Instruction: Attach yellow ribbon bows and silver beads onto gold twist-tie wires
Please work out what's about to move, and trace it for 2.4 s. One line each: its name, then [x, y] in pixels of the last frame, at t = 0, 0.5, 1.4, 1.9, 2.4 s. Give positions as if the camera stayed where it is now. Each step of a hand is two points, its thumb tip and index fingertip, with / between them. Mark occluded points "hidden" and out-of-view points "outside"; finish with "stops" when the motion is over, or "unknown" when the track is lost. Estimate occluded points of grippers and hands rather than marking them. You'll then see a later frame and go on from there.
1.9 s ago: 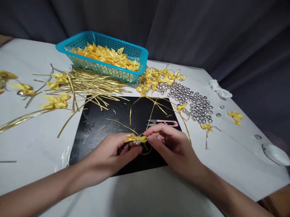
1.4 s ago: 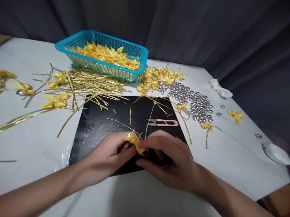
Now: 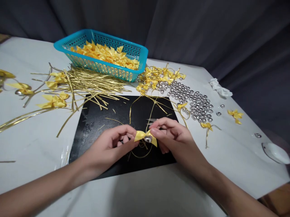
yellow ribbon bow with silver bead: [146, 137] [143, 140] [145, 141] [142, 131] [142, 133]
left hand: [141, 141]/[135, 143] [140, 141]/[137, 143] [142, 135]/[135, 131] [140, 132]/[136, 130] [141, 133]/[132, 135]
right hand: [148, 130]/[149, 131] [146, 136]/[146, 131] [144, 129]/[140, 126] [144, 130]/[139, 129] [143, 141]/[137, 126]

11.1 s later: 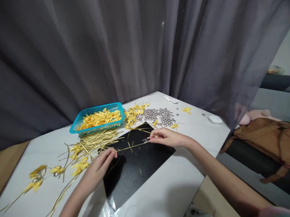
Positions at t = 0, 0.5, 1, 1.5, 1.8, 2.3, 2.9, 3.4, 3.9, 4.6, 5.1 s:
gold twist-tie wire: [133, 146] [128, 149] [131, 155] [135, 157] [135, 156] [134, 155] [133, 155] [134, 159] [134, 159] [136, 155] [135, 156]
left hand: [113, 153]/[114, 160] [104, 161]/[105, 167] [125, 152]/[123, 144] [135, 159]/[135, 170] [133, 158]/[135, 162] [129, 156]/[132, 157] [132, 157]/[133, 166] [131, 159]/[132, 169] [131, 159]/[132, 168] [133, 160]/[134, 155] [135, 160]/[134, 156]
right hand: [148, 141]/[150, 143] [150, 136]/[151, 140] [134, 156]/[135, 157] [135, 153]/[136, 155] [135, 154]/[136, 157] [136, 157]/[135, 160] [136, 160]/[127, 147] [135, 159]/[132, 162] [135, 158]/[133, 160] [138, 156]/[137, 161] [137, 159]/[135, 163]

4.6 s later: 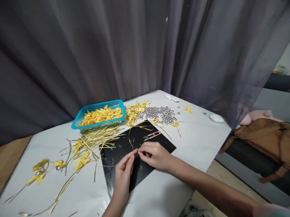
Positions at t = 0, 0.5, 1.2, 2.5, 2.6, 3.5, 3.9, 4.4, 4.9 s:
gold twist-tie wire: [137, 151] [136, 153] [132, 156] [135, 153] stops
left hand: [134, 156]/[135, 152] [136, 156]/[134, 153] [135, 155]/[136, 158] [134, 154]/[134, 158] [135, 154]/[134, 158] [135, 154]/[133, 156] stops
right hand: [138, 152]/[138, 157] [138, 155]/[136, 159] [132, 156]/[129, 155] [133, 152]/[135, 154] [134, 151]/[135, 154] [134, 152]/[136, 155] [134, 151]/[136, 154] [135, 158]/[133, 158] [136, 151]/[136, 154]

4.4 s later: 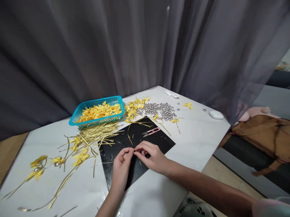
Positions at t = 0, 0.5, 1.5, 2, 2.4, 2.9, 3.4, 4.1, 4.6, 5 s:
pink thread snips: [152, 131] [152, 131] [152, 131] [152, 131] [150, 132] [142, 143] [141, 150] stops
left hand: [133, 149]/[132, 151] [133, 149]/[133, 151] [134, 151]/[133, 148] [136, 151]/[137, 155] [133, 149]/[134, 153] [130, 148]/[130, 152] [131, 148]/[131, 152] [134, 149]/[135, 155] stops
right hand: [134, 153]/[133, 154] [136, 147]/[135, 149] [138, 146]/[138, 148] [139, 145]/[139, 149] [147, 135]/[147, 133] [139, 139]/[139, 148] [135, 145]/[141, 156] [134, 146]/[140, 156] stops

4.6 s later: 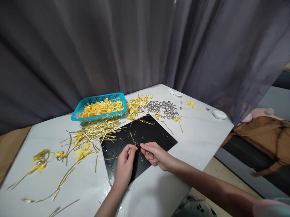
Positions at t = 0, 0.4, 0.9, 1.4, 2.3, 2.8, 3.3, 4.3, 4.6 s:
gold twist-tie wire: [135, 145] [136, 146] [136, 147] [138, 143] [140, 146] hidden hidden [126, 140] [132, 141]
pink thread snips: [143, 148] [142, 149] [150, 137] [151, 136] [154, 135] stops
yellow ribbon bow: hidden hidden hidden hidden hidden [101, 100] [119, 119] [130, 147] [134, 145]
left hand: [136, 146]/[136, 151] [136, 146]/[135, 153] [137, 146]/[136, 152] [133, 146]/[136, 152] [129, 152]/[134, 153] unknown
right hand: [136, 142]/[143, 153] [136, 144]/[143, 153] [143, 140]/[142, 136] [140, 134]/[141, 137] [111, 105]/[112, 103] [94, 101]/[95, 99] [115, 115]/[117, 118] [129, 147]/[130, 144] [133, 148]/[130, 145]

